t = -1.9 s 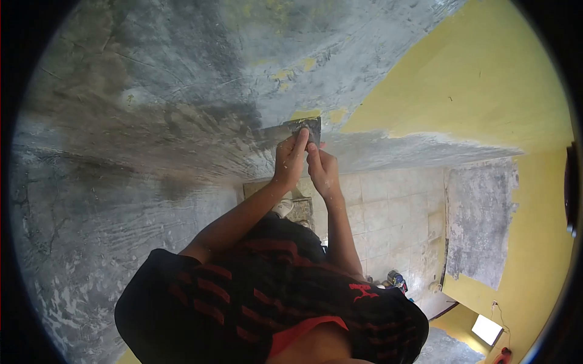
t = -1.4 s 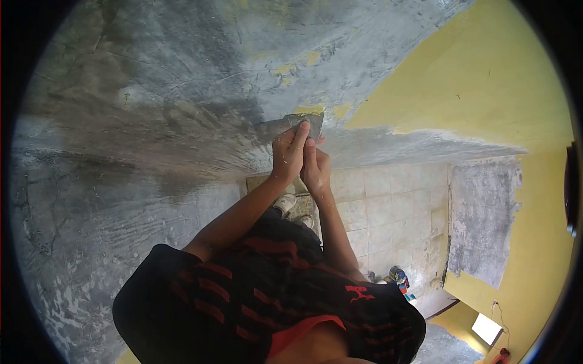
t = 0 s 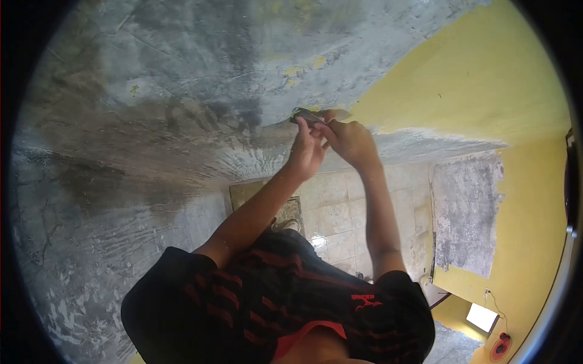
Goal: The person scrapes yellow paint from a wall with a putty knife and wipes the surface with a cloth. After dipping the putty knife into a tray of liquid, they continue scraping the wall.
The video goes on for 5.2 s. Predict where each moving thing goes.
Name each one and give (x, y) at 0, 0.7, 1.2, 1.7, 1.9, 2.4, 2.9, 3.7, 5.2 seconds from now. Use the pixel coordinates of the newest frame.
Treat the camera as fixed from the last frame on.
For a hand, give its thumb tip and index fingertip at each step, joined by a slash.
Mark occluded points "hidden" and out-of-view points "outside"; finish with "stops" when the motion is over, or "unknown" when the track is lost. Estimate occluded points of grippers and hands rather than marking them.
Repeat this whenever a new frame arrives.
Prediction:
putty knife with yellow handle: (319, 122) (333, 134) (326, 131) (328, 130) (324, 129) (322, 127) (326, 131) (320, 138) (307, 137)
left hand: (295, 118)/(323, 121) (312, 128)/(340, 129) (308, 126)/(336, 123) (312, 127)/(338, 125) (315, 127)/(340, 126) (318, 126)/(338, 130) (318, 128)/(336, 130) (312, 131)/(319, 133) (276, 145)/(270, 131)
right hand: (323, 128)/(333, 135) (336, 136)/(344, 148) (331, 136)/(344, 146) (334, 135)/(346, 148) (331, 133)/(344, 142) (328, 132)/(339, 143) (330, 139)/(339, 152) (320, 148)/(321, 154) (308, 141)/(305, 151)

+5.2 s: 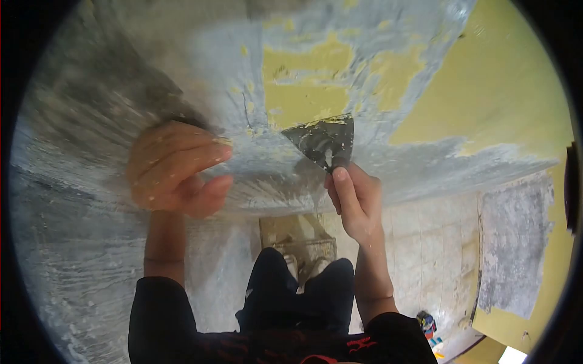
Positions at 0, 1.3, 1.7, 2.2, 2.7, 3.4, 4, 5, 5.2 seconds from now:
putty knife with yellow handle: (333, 162) (340, 191) (336, 186) (332, 189) (332, 193) (332, 199) (331, 198) (330, 198) (331, 204)
left hand: (225, 179)/(218, 142) (309, 178)/(332, 183) (312, 163)/(337, 176) (307, 160)/(329, 175) (303, 164)/(324, 182) (309, 167)/(331, 182) (311, 169)/(328, 181) (306, 168)/(325, 174) (304, 171)/(322, 178)
right hand: (334, 170)/(330, 189) (340, 194)/(329, 196) (335, 193)/(326, 198) (332, 198)/(324, 199) (328, 206)/(332, 199) (329, 222)/(333, 208) (329, 225)/(333, 208) (327, 228)/(330, 207) (328, 236)/(330, 214)

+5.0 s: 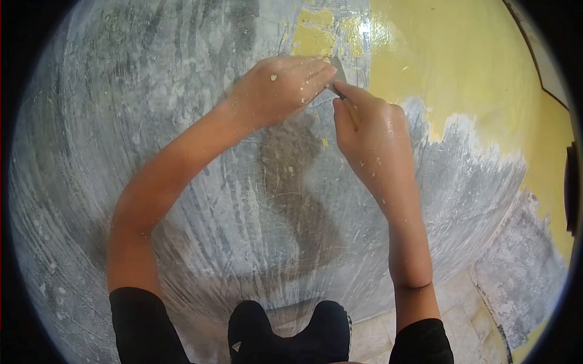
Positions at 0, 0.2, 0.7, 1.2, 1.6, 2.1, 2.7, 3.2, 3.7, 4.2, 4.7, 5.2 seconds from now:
putty knife with yellow handle: (339, 87) (341, 77) (337, 74) (337, 80) (340, 71) (337, 71) (334, 61) (335, 45) (333, 48) (332, 37) (334, 49) (331, 38)
left hand: (316, 80)/(331, 68) (316, 73)/(331, 59) (314, 71)/(329, 58) (314, 72)/(334, 59) (317, 72)/(333, 57) (315, 64)/(333, 50) (322, 51)/(332, 40) (329, 39)/(337, 32) (323, 39)/(327, 35) (324, 32)/(331, 27) (314, 44)/(330, 30) (309, 37)/(327, 23)
right hand: (344, 103)/(341, 90) (348, 89)/(343, 76) (346, 89)/(340, 77) (347, 94)/(342, 82) (349, 84)/(344, 77) (346, 85)/(342, 80) (340, 70)/(338, 58) (351, 54)/(346, 49) (336, 56)/(336, 45) (343, 47)/(340, 40) (343, 59)/(339, 56) (343, 57)/(336, 50)

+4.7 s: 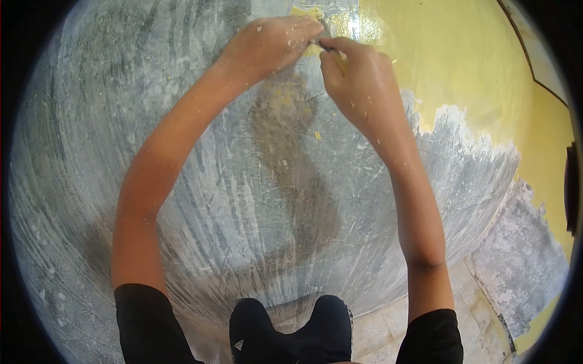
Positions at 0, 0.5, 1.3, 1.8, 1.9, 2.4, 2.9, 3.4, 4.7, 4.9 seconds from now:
putty knife with yellow handle: (324, 44) (321, 34) (322, 35) (321, 41) (319, 48) (314, 40) (306, 46) (306, 43) (312, 36) (309, 45)
left hand: (305, 40)/(320, 26) (299, 33)/(317, 19) (310, 29)/(314, 22) (308, 37)/(315, 31) (309, 41)/(316, 35) (302, 33)/(310, 26) (297, 40)/(305, 29) (298, 37)/(308, 32) (301, 29)/(307, 26) (298, 36)/(306, 31)
right hand: (334, 53)/(329, 50) (333, 52)/(326, 44) (330, 46)/(328, 36) (327, 52)/(326, 42) (327, 59)/(326, 48) (322, 50)/(322, 38) (313, 54)/(312, 43) (321, 50)/(319, 42) (329, 44)/(326, 37) (312, 54)/(312, 44)

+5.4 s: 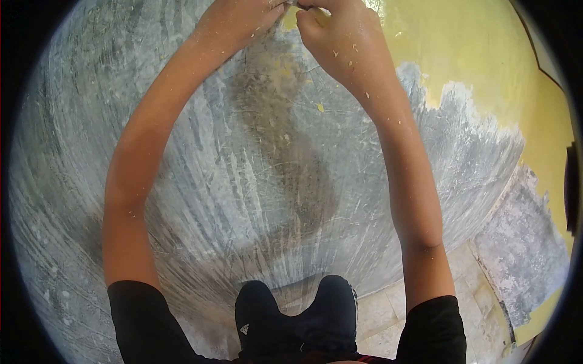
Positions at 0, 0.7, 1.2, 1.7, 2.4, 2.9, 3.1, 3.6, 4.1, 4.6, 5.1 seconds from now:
putty knife with yellow handle: (300, 5) (301, 9) (295, 8) (290, 1) outside (294, 4) (288, 7) outside (288, 12) (292, 24) (296, 1)
left hand: (288, 1)/outside (291, 3)/outside (284, 3)/outside outside outside outside (284, 1)/outside outside (269, 10)/outside (282, 26)/(303, 7) (288, 1)/outside
right hand: (317, 10)/(313, 3) (320, 12)/(315, 4) (300, 18)/(301, 8) (310, 8)/(306, 8) outside/(305, 7) (301, 8)/(302, 19) (296, 10)/(295, 17) outside/(288, 8) (296, 19)/(296, 26) (302, 37)/(298, 33) (305, 0)/(309, 16)

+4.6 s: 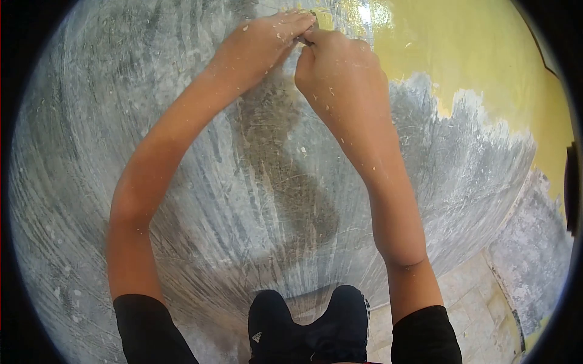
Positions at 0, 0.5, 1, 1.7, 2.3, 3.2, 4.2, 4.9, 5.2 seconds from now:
putty knife with yellow handle: (305, 40) (308, 17) (329, 27) (331, 6) (353, 34) (365, 37) (377, 48) (407, 221) (412, 241)
left hand: (296, 42)/(314, 22) (300, 17)/(307, 5) (325, 26)/(336, 14) (322, 3)/outside (338, 30)/(342, 28) (347, 31)/(350, 30) (358, 38)/(358, 37) (396, 226)/(408, 205) (399, 237)/(407, 209)
right hand: (316, 53)/(312, 49) (317, 17)/(322, 33) (337, 32)/(332, 32) (338, 11)/(332, 11) (360, 42)/(356, 41) (365, 43)/(363, 37) (381, 53)/(378, 53) (406, 228)/(413, 219) (412, 247)/(418, 245)

